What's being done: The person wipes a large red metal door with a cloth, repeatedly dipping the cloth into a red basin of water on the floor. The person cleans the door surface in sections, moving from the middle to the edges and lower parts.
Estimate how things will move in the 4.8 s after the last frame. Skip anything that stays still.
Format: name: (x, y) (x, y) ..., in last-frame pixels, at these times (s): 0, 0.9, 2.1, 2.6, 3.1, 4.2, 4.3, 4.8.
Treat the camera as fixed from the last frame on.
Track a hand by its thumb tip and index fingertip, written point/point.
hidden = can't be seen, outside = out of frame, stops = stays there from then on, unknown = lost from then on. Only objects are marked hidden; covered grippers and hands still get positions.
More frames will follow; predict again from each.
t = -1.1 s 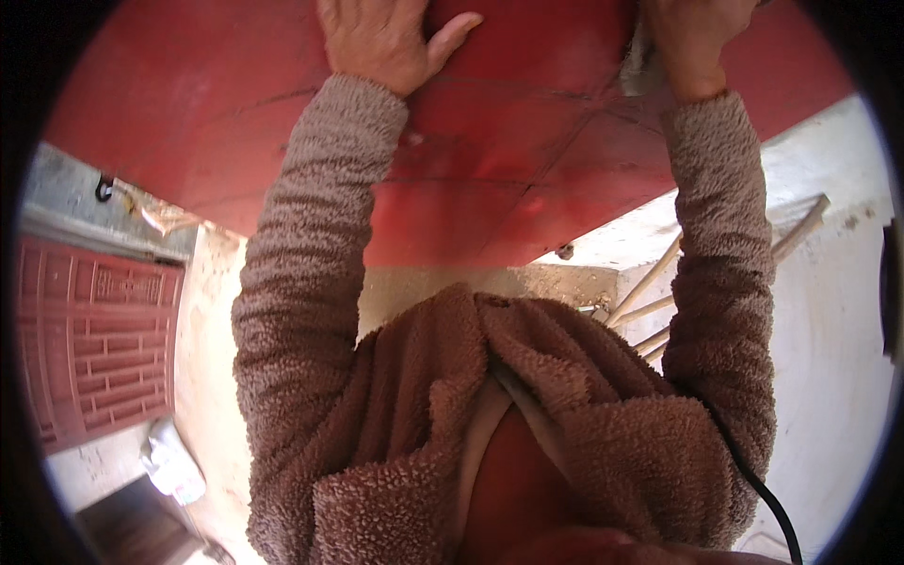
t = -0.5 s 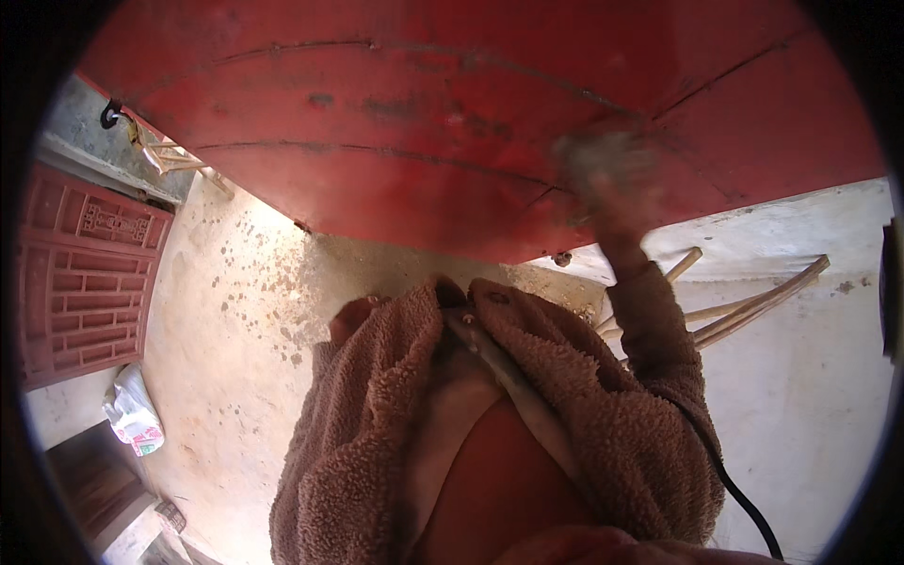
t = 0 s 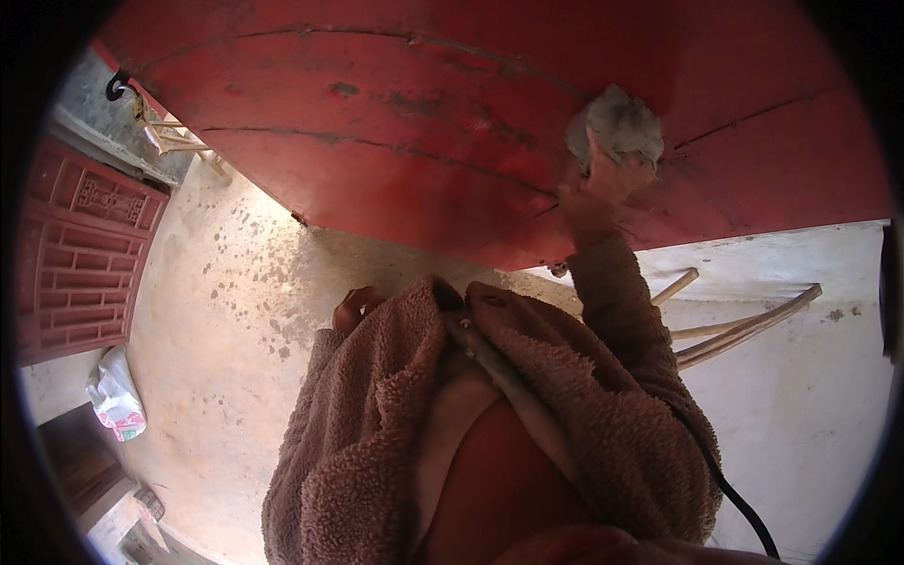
gray cleaning cloth: (616, 131) (519, 167) (421, 67) (515, 106) (599, 151) (555, 130) (566, 164) outside
left hand: (379, 302)/(375, 290) (507, 158)/(503, 136) (439, 105)/(415, 55) (504, 126)/(489, 76) (612, 180)/(626, 140) (571, 154)/(577, 127) (591, 173)/(603, 148) (501, 24)/outside
right hand: (577, 162)/(583, 128) (563, 205)/(570, 159) (761, 141)/(797, 134) (758, 140)/(794, 134) (759, 136)/(791, 129) (756, 137)/(785, 130) (755, 135)/(786, 128) (760, 140)/(790, 132)

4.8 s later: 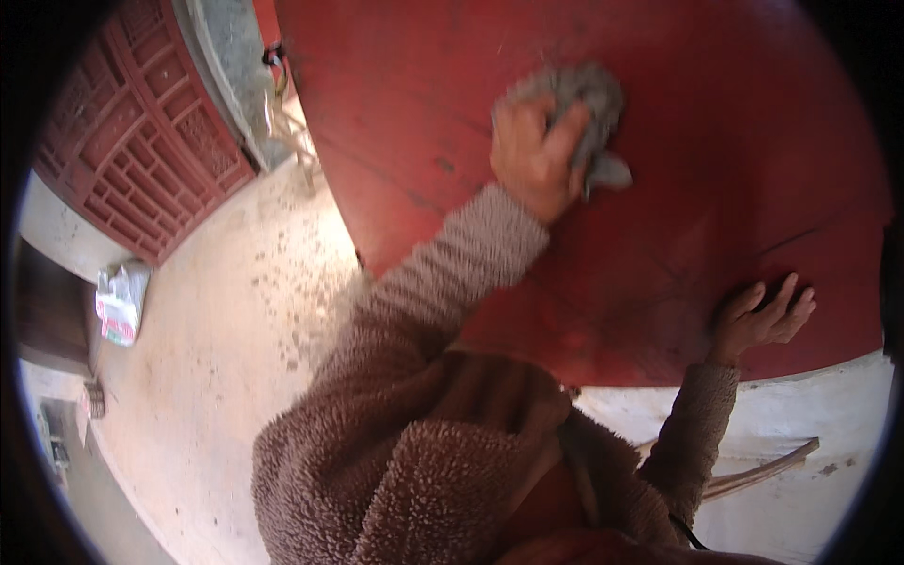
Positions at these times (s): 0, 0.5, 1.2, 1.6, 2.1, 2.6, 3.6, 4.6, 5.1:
gray cleaning cloth: (576, 116) (651, 29) (616, 176) (829, 128) (714, 291) (598, 342) (489, 391) (489, 382) (496, 424)
left hand: (572, 154)/(588, 118) (635, 52)/(655, 5) (595, 203)/(613, 194) (820, 195)/(851, 216) (701, 332)/(718, 351) (611, 359)/(622, 371) (500, 373)/(499, 387) (502, 380)/(499, 382) (516, 415)/(514, 429)
right hand: (765, 279)/(794, 269) (762, 280)/(787, 268) (749, 277)/(776, 265) (705, 307)/(731, 293) (496, 476)/(500, 474) (438, 456)/(446, 454) (482, 423)/(493, 434) (419, 385)/(421, 387) (484, 431)/(503, 433)

